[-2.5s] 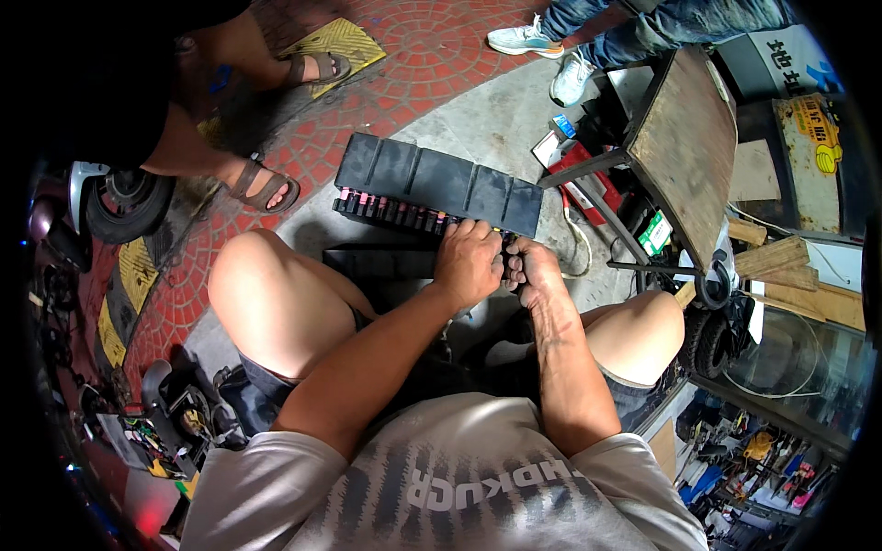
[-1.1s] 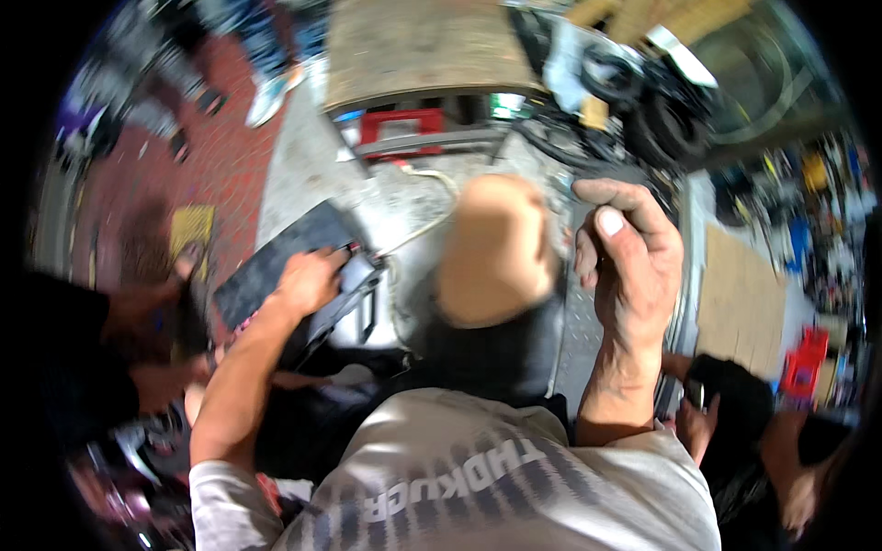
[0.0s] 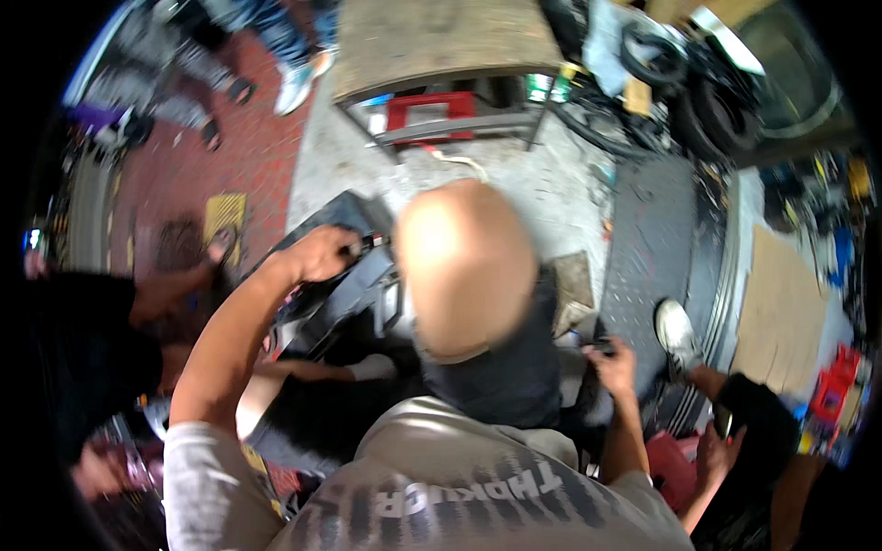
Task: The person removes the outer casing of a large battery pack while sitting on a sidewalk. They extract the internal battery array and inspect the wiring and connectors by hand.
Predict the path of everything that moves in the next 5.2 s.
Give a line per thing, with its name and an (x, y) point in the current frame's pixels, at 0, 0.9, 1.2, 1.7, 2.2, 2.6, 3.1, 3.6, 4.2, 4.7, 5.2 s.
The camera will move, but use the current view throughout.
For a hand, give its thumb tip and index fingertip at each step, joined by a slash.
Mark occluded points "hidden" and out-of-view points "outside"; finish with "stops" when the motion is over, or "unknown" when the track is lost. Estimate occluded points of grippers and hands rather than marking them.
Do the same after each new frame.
black battery pack: (317, 245) (298, 256) (296, 250) (296, 263) (300, 261) (303, 260) (317, 244) (312, 248) (311, 252) stops
gray battery case lid with handle: (345, 296) (345, 296) (345, 296) (345, 296) (345, 296) (345, 296) (335, 304) (351, 296) (360, 291) (367, 287) (368, 289)
green hand tool: (604, 347) (394, 318) (383, 310) (549, 238) hidden hidden hidden hidden hidden hidden hidden
left hand: (345, 261)/(349, 255) (357, 255)/(363, 246) (354, 250)/(359, 244) (346, 250)/(334, 241) (343, 246)/(336, 240) (351, 252)/(363, 243) (349, 258)/(356, 248) (345, 282)/(353, 252) (353, 285)/(356, 253) stops
right hand: (587, 351)/(596, 348) (388, 315)/(379, 293) (388, 327)/(374, 299) (510, 246)/(547, 188) (604, 324)/(600, 315) (697, 181)/(692, 160) (384, 245)/(380, 242) (370, 245)/(366, 241) (373, 236)/(367, 236) (379, 234)/(376, 237) (376, 241)/(375, 241)

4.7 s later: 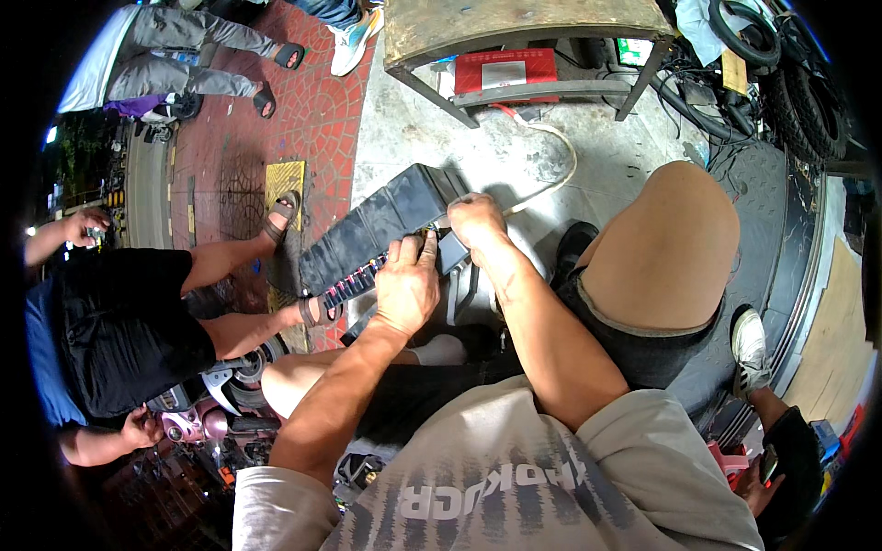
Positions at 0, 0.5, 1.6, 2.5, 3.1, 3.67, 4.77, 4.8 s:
gray battery case lid with handle: (441, 259) (442, 260) (403, 304) (401, 306) (400, 300) (416, 284) (428, 279) (427, 279)
left hand: (428, 267)/(431, 234) (428, 269)/(432, 236) (444, 269)/(440, 238) (436, 268)/(436, 243) (427, 233)/(428, 238) (408, 221)/(412, 227) (418, 216)/(394, 193) (417, 215)/(395, 193)
right hand: (456, 209)/(452, 211) (452, 216)/(451, 215) (445, 205)/(472, 203) (462, 208)/(475, 208) (449, 229)/(447, 225) (460, 218)/(463, 212) (466, 211)/(465, 210) (466, 211)/(465, 209)

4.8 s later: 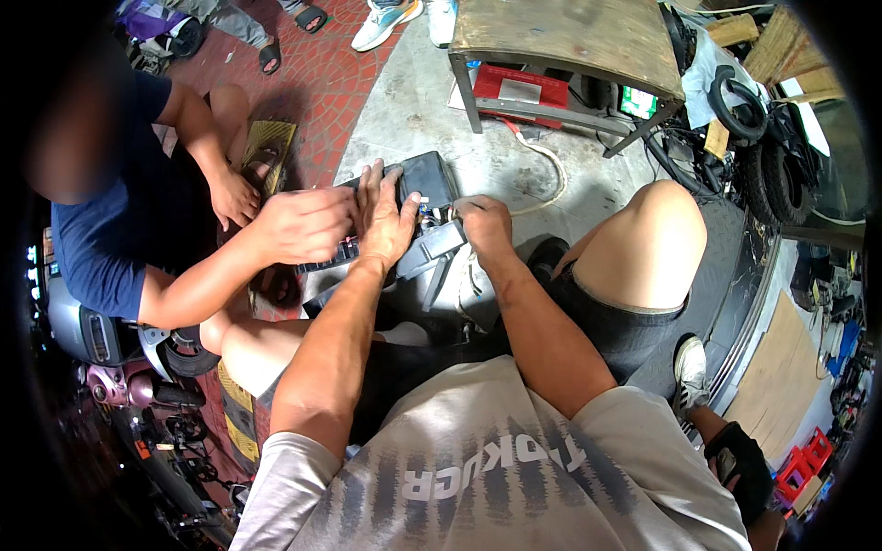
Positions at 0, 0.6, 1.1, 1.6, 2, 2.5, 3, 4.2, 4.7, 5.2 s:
black battery pack: (379, 204) (390, 202) (394, 190) (381, 187) (369, 147) (374, 142) (370, 152) (381, 166) (385, 157) (369, 166)
gray battery case lid with handle: (407, 262) (410, 255) (394, 269) (394, 269) (394, 269) (381, 191) (375, 220) (383, 243) (378, 248) (379, 239)
left hand: (415, 196)/(399, 171) (424, 205)/(417, 183) (390, 196)/(382, 160) (393, 213)/(387, 169) (350, 150)/(373, 143) (339, 138)/(368, 128) (346, 132)/(374, 141) (357, 146)/(388, 172) (359, 144)/(387, 167) (392, 165)/(383, 147)
right hand: (461, 203)/(458, 202) (477, 239)/(479, 234) (441, 179)/(458, 154) (424, 157)/(430, 140) (416, 110)/(427, 118) (432, 141)/(442, 148) (418, 170)/(435, 169) (437, 208)/(465, 213) (423, 200)/(448, 199) (427, 185)/(446, 186)

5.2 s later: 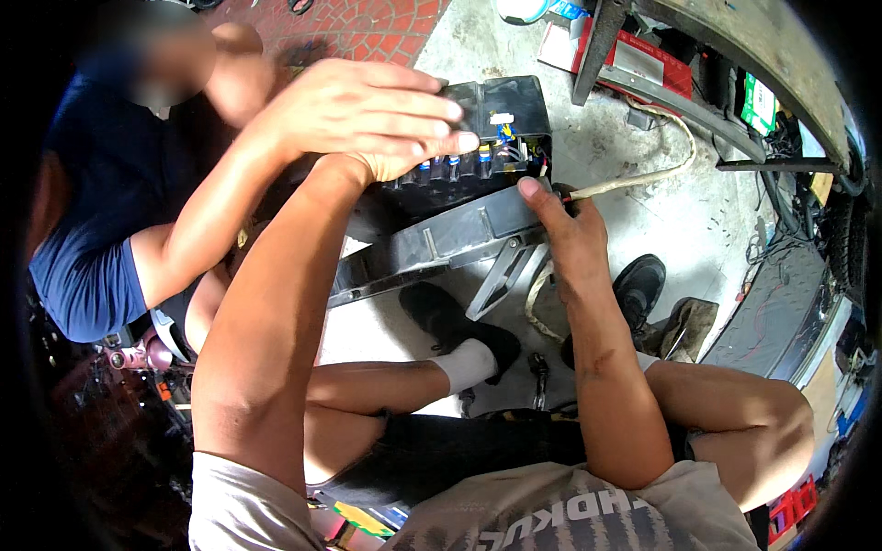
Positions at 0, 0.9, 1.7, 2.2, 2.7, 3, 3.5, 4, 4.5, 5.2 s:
black battery pack: (434, 138) (413, 147) (405, 145) (415, 140) (421, 134) (425, 139) (426, 137) (425, 140) (424, 131) (427, 138)
gray battery case lid with handle: (441, 240) (450, 219) stops
left hand: (471, 143)/(453, 109) (484, 150)/(451, 90) (481, 148)/(441, 93) (475, 146)/(436, 85) (463, 148)/(435, 88) (462, 161)/(430, 88) (463, 164)/(429, 88) (459, 165)/(426, 90) (447, 162)/(421, 87) (467, 145)/(436, 83)
right hand: (526, 185)/(544, 181) (538, 182)/(553, 184) (618, 354)/(635, 272) (576, 483)/(584, 420) (585, 454)/(597, 423) (583, 459)/(595, 421) (583, 468)/(596, 420) (581, 478)/(587, 440) (614, 481)/(610, 465) (601, 454)/(606, 429)

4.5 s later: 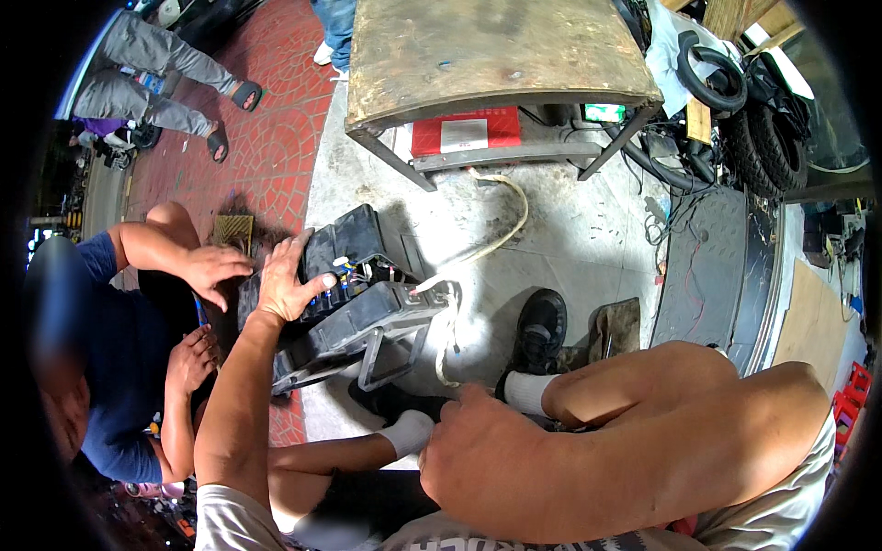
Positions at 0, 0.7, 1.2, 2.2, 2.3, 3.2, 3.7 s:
left hand: (334, 283)/(305, 230) (343, 266)/(315, 223) (346, 278)/(314, 229) (335, 290)/(304, 233) (334, 289)/(304, 233) (340, 273)/(311, 226) (343, 279)/(312, 230)
right hand: (485, 483)/(482, 471) (488, 466)/(491, 445) (465, 460)/(472, 431) (495, 454)/(492, 434) (497, 453)/(493, 433) (473, 443)/(476, 426) (477, 422)/(481, 404)

